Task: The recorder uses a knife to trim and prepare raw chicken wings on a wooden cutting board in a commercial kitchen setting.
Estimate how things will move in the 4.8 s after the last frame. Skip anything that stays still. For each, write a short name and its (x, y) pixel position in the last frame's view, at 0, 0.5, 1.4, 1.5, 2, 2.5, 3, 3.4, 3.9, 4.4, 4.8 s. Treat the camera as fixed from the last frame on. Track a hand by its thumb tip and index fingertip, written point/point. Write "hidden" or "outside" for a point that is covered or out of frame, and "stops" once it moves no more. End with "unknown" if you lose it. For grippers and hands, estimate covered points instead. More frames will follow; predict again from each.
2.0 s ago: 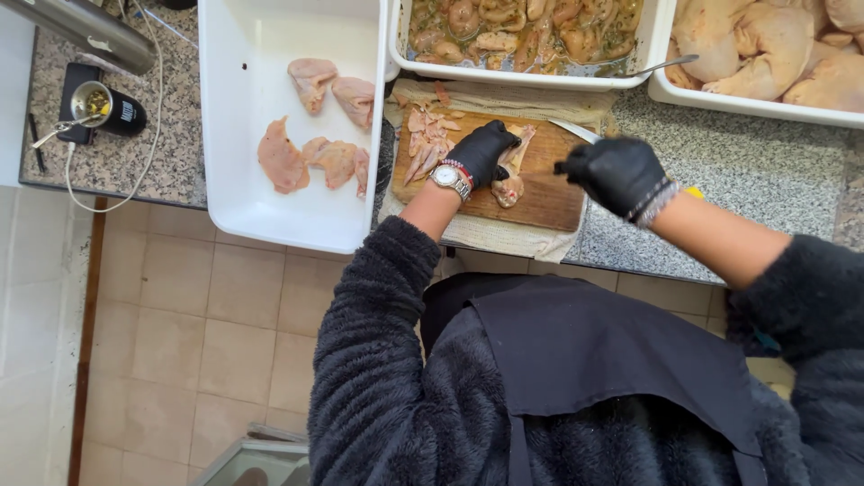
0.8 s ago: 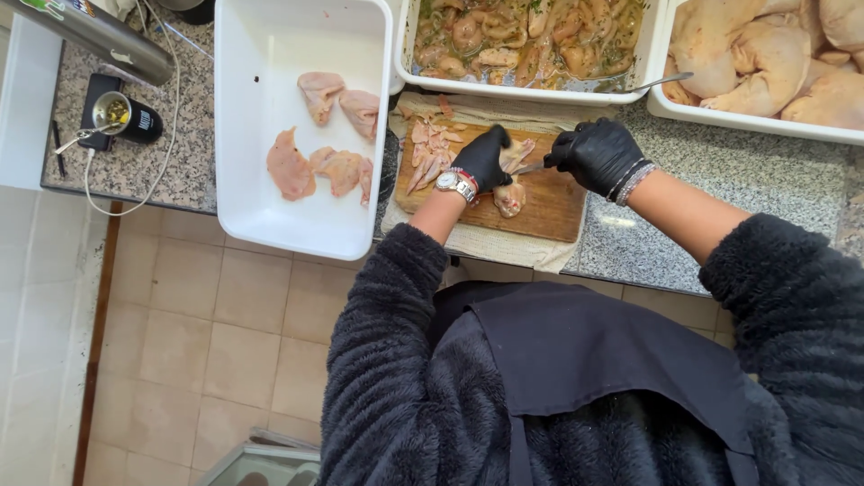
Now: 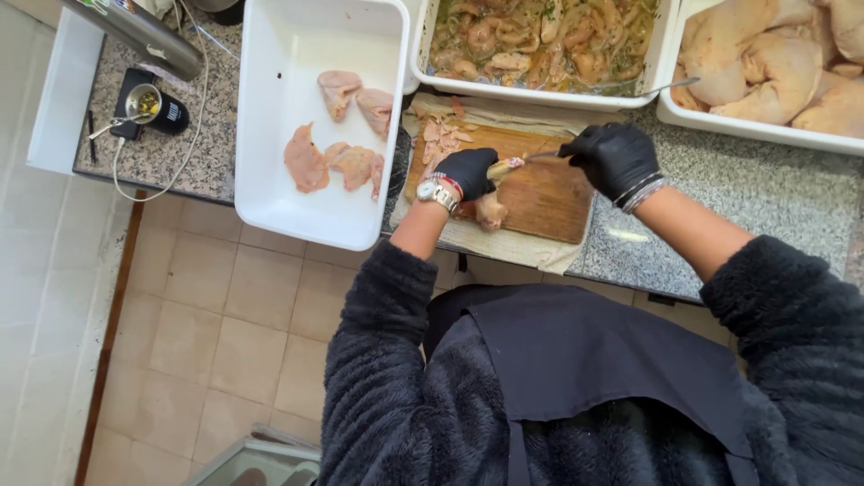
raw chicken wing: (494, 192) (527, 171) (498, 192) (500, 191) (508, 154) (519, 189) (502, 168) (454, 120) (422, 103) (521, 161) (538, 176)
small black-handled knife: (552, 155) (590, 155) (533, 191) (531, 188) (573, 170) (580, 180) (580, 180) (580, 180) (580, 180) (580, 180) (601, 177)
left hand: (494, 177)/(491, 164) (522, 162)/(527, 142) (494, 189)/(495, 165) (493, 188)/(495, 168) (504, 156)/(503, 132) (525, 182)/(535, 163) (504, 158)/(511, 138) (451, 116)/(464, 91) (416, 119)/(399, 92) (517, 179)/(528, 164) (523, 189)/(530, 166)
right hand: (572, 158)/(566, 154) (594, 167)/(603, 154) (539, 215)/(531, 200) (552, 214)/(535, 194) (580, 194)/(574, 172) (543, 198)/(536, 176) (519, 187)/(519, 189) (500, 196)/(498, 196) (476, 150)/(453, 136) (586, 190)/(607, 175) (596, 221)/(620, 215)

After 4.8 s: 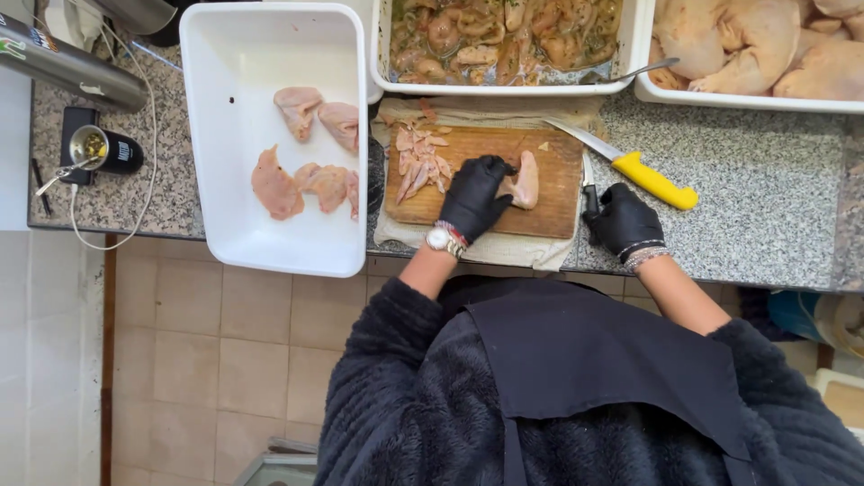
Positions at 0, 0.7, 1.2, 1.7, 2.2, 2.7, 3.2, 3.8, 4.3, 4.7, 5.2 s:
raw chicken wing: (524, 180) (508, 168) (500, 160) (502, 157) (503, 158) (502, 159) (503, 160) (508, 182) (494, 187) (486, 185) (488, 191)
small black-handled knife: (590, 188) (593, 198) (577, 222) (568, 221) (553, 218) (545, 214) (544, 215) (538, 207) (566, 179) (523, 229) (507, 245)
left hand: (509, 194)/(514, 170) (507, 184)/(501, 162) (498, 181)/(493, 175) (502, 177)/(497, 175) (510, 186)/(497, 174) (506, 187)/(495, 179) (509, 195)/(503, 182) (501, 208)/(503, 198) (478, 206)/(487, 196) (493, 214)/(484, 207) (489, 218)/(471, 212)
right hand: (585, 217)/(609, 208) (595, 205)/(595, 205) (567, 221)/(573, 221) (550, 220)/(557, 228) (542, 221)/(547, 228) (536, 220)/(542, 225) (536, 218)/(542, 221) (542, 209)/(548, 208) (580, 180)/(589, 180) (543, 221)/(546, 222) (528, 232)/(537, 230)

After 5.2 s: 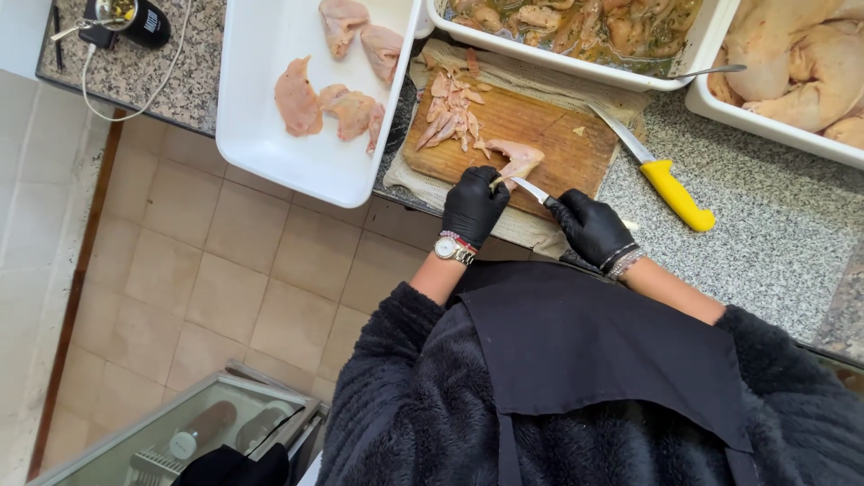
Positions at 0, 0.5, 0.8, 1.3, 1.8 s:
small black-handled knife: (544, 198) (529, 180) (544, 177) (546, 169) (571, 175)
left hand: (512, 186)/(495, 176) (517, 188)/(511, 177) (516, 190)/(517, 179) (526, 179)/(526, 170) (529, 185)/(516, 169)
right hand: (550, 208)/(558, 209) (538, 194)/(548, 196) (554, 191)/(564, 186) (558, 184)/(564, 180) (579, 186)/(591, 190)

